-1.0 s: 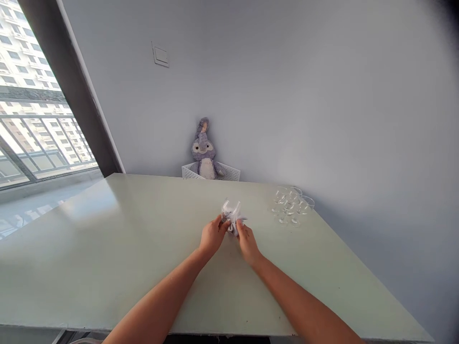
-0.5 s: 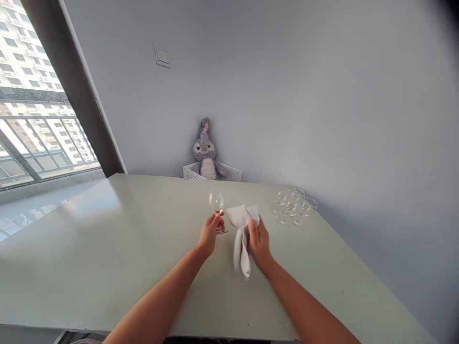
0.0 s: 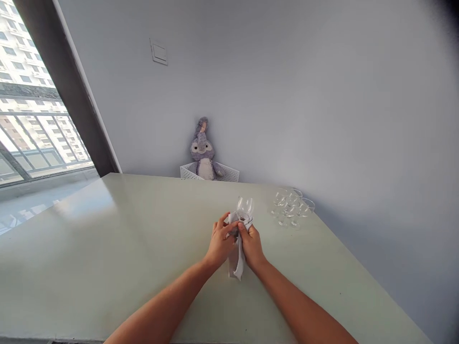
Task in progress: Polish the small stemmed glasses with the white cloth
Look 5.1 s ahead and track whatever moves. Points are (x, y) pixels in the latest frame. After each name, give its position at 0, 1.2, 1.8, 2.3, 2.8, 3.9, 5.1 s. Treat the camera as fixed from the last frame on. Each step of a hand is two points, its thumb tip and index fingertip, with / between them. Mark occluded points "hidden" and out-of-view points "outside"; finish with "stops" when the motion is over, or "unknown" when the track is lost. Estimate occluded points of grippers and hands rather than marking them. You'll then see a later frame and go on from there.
white cloth: (237, 247) (219, 268) (219, 268) (219, 268) (219, 268) (225, 254) (247, 253)
small stemmed glass: (244, 213) (213, 221) (276, 224) (304, 226) stops
left hand: (233, 231)/(239, 221) (223, 224)/(208, 208) (225, 226)/(220, 209) (226, 226)/(223, 212) (204, 220)/(210, 213) (217, 228)/(217, 227) (218, 221)/(212, 228)
right hand: (239, 223)/(236, 222) (227, 234)/(233, 231) (261, 232)/(261, 238) (295, 233)/(297, 243) (303, 245)/(304, 249) (247, 251)/(242, 244) (274, 242)/(278, 245)

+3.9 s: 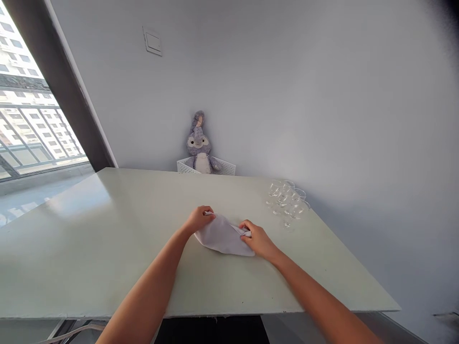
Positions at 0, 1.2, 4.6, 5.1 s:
white cloth: (224, 237) (242, 233) (203, 230) (307, 268)
right hand: (243, 237)/(239, 230) (267, 226)/(272, 230) (208, 259)/(200, 240) (306, 289)/(299, 268)

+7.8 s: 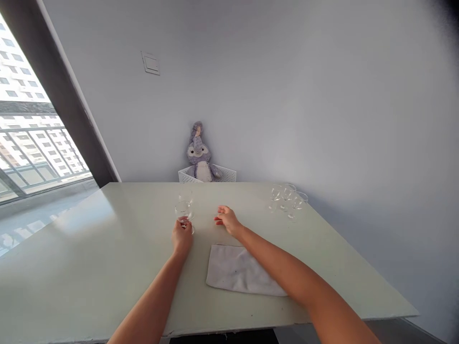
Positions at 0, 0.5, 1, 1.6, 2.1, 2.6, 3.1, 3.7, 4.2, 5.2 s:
white cloth: (242, 271) (242, 271) (242, 271) (242, 271) (242, 271) (242, 271) (242, 271) (242, 271) (242, 271) (241, 204)
small stemmed glass: (275, 198) (275, 201) (220, 203) (200, 201) stops
small stemmed glass: hidden hidden (287, 196) (287, 196) (253, 205) (216, 215) (202, 213) stops
small stemmed glass: hidden hidden (297, 204) (297, 204) (297, 204) (297, 204) (297, 204) (280, 206) (197, 223) (196, 228)
left hand: (188, 223)/(187, 219) (190, 221)/(187, 218) (184, 220)/(180, 217) (175, 222)/(164, 217) (176, 223)/(167, 220) (174, 223)/(159, 219) (171, 225)/(157, 221) (172, 226)/(158, 222) (172, 226)/(157, 222) (168, 225)/(154, 219)
right hand: (218, 216)/(218, 208) (269, 207)/(273, 201) (218, 213)/(217, 205) (258, 208)/(264, 199) unknown

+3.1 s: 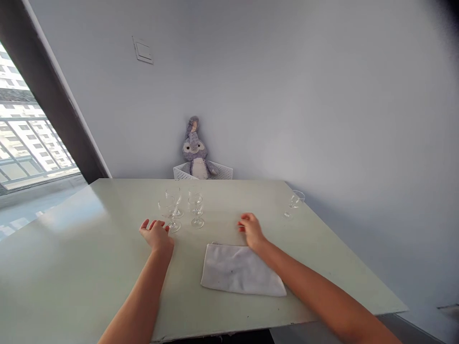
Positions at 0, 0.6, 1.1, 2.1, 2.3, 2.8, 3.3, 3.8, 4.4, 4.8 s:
white cloth: (241, 270) (241, 270) (241, 270) (238, 202) (277, 201) (287, 220) (250, 250) (244, 224) (257, 228) (241, 241)
small stemmed glass: (293, 203) (277, 205) (192, 222) (191, 227) (191, 227) (191, 227) (189, 218) (228, 212) (229, 217) (230, 221)
left hand: (165, 224)/(149, 220) (166, 225)/(151, 221) (165, 225)/(150, 221) (161, 224)/(146, 218) (162, 224)/(149, 218) (164, 224)/(151, 218) (177, 223)/(188, 222) (223, 214)/(221, 212) (231, 217)/(225, 211) (239, 226)/(235, 216)
right hand: (242, 222)/(243, 217) (269, 208)/(271, 208) (190, 236)/(188, 233) (234, 204)/(230, 201) (270, 199)/(266, 196) (276, 217)/(273, 212) (243, 227)/(246, 234) (251, 214)/(246, 217) (262, 215)/(259, 218) (241, 235)/(235, 237)

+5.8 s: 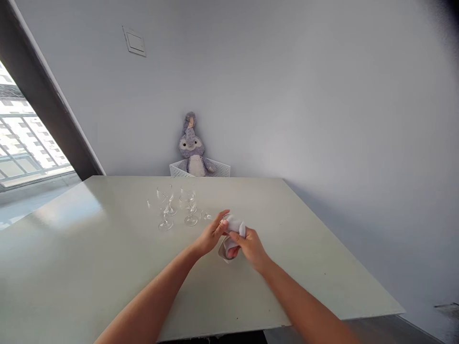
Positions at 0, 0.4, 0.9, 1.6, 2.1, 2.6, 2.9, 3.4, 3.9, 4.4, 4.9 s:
white cloth: (232, 236) (236, 230) (263, 211) (244, 218) (234, 231) (234, 228) (240, 217) (228, 240) (245, 236) (226, 253) (226, 253)
small stemmed glass: (222, 223) (227, 224) (224, 210) (235, 219) (241, 215) (220, 219) (217, 220) (213, 226) (200, 218) (224, 232) (271, 196)
left hand: (228, 224)/(232, 213) (226, 222)/(230, 214) (217, 221)/(217, 223) (227, 228)/(231, 221) (228, 230)/(234, 218) (231, 226)/(222, 213) (229, 226)/(217, 213) (226, 227)/(215, 216) (214, 217)/(202, 208) (234, 237)/(224, 217) (221, 230)/(225, 216)
right hand: (233, 230)/(228, 234) (232, 232)/(233, 234) (259, 212)/(255, 216) (253, 211)/(248, 212) (234, 227)/(230, 227) (231, 232)/(228, 231) (245, 219)/(239, 225) (232, 226)/(235, 235) (254, 218)/(248, 228) (228, 236)/(221, 230) (265, 201)/(264, 203)

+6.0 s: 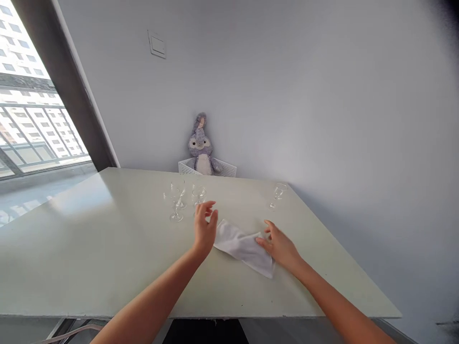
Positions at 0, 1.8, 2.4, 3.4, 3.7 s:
white cloth: (245, 247) hidden (234, 214) (253, 195) (239, 202)
small stemmed glass: (199, 204) (221, 216) (222, 212) (223, 200) (234, 217)
left hand: (213, 209)/(213, 203) (223, 209)/(227, 206) (230, 215)/(230, 204) (217, 212)/(215, 210) (231, 225)/(231, 225)

